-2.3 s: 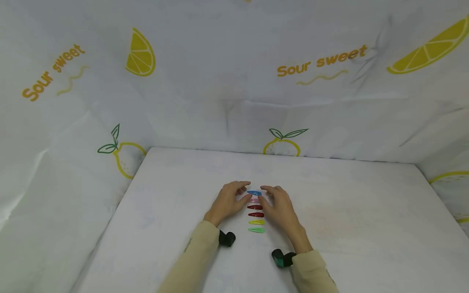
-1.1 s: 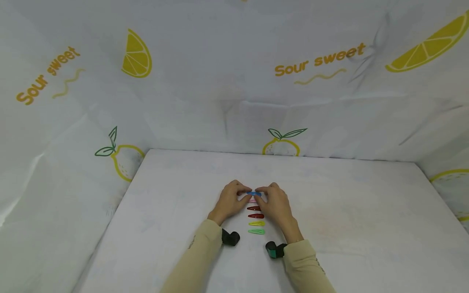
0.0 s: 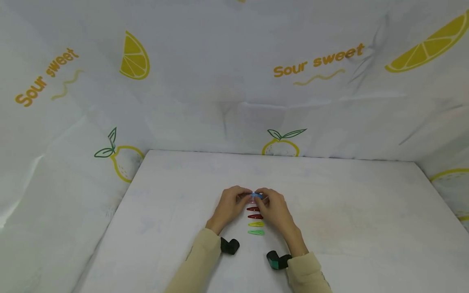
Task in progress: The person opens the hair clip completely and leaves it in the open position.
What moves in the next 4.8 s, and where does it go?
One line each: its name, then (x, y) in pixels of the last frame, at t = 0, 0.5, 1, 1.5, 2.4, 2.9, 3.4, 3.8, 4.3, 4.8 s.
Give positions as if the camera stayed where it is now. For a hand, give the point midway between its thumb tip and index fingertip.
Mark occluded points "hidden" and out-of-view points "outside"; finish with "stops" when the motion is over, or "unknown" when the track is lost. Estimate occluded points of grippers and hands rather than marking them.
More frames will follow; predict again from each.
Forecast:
blue snap hair clip: (256, 195) (256, 200) (260, 207) stops
left hand: (258, 196) (259, 201) (264, 208) (266, 210) stops
right hand: (260, 197) (261, 203) (265, 210) (268, 211) stops

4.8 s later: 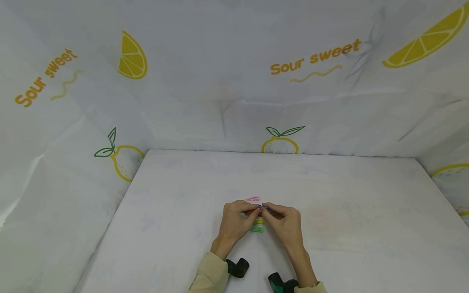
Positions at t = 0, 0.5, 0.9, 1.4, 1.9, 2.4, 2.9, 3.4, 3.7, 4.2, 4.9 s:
blue snap hair clip: (260, 207) (261, 207) (262, 206) (266, 204) (272, 198) (279, 197) (278, 197) (278, 197) (278, 197) (279, 197) hidden
left hand: (265, 210) (266, 210) (267, 209) (269, 207) (274, 202) (281, 200) (280, 201) (280, 201) (280, 200) (280, 200) (271, 193)
right hand: (268, 209) (269, 210) (270, 209) (277, 207) (282, 202) (289, 199) (288, 200) (288, 200) (289, 199) (289, 199) (279, 197)

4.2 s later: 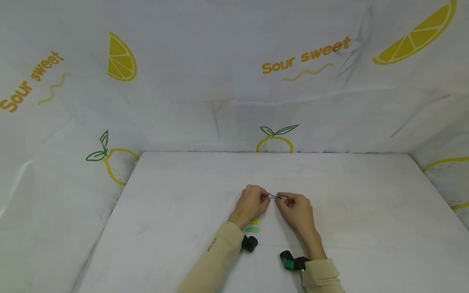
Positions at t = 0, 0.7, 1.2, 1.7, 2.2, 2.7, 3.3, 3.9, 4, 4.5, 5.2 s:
left hand: (275, 199) (266, 193) (254, 192) (249, 197) (248, 200) (248, 200) (249, 200) (251, 198) (251, 197) (255, 198) (260, 205)
right hand: (284, 198) (274, 196) (263, 199) (256, 199) (255, 200) (255, 199) (255, 200) (255, 199) (255, 198) (259, 199) (264, 207)

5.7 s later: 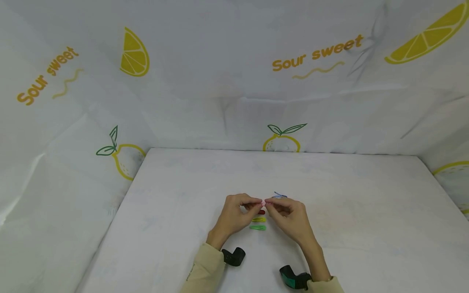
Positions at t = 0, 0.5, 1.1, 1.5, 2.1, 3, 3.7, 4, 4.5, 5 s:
pink snap hair clip: (264, 203) (264, 204) (265, 205) (265, 205) (265, 206) (267, 207) (268, 205) (268, 206) (272, 207) (278, 206)
left hand: (269, 206) (270, 208) (271, 208) (271, 209) (270, 209) (271, 210) (271, 208) (273, 209) (273, 210) (279, 210)
right hand: (271, 206) (271, 208) (271, 208) (272, 209) (272, 210) (273, 210) (275, 207) (278, 209) (282, 211) (288, 210)

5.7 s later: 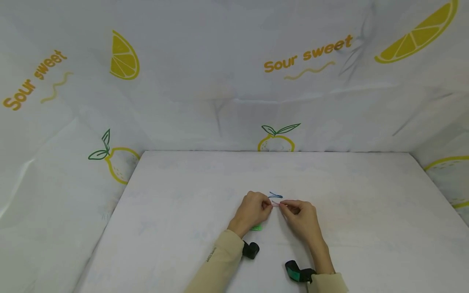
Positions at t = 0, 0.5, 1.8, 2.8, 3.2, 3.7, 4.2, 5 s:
left hand: (277, 206) (278, 206) (277, 205) (277, 205) (278, 203) (266, 198) (258, 198) (254, 206)
right hand: (287, 207) (288, 206) (288, 205) (290, 204) (289, 204) (289, 204) (278, 204) (261, 207)

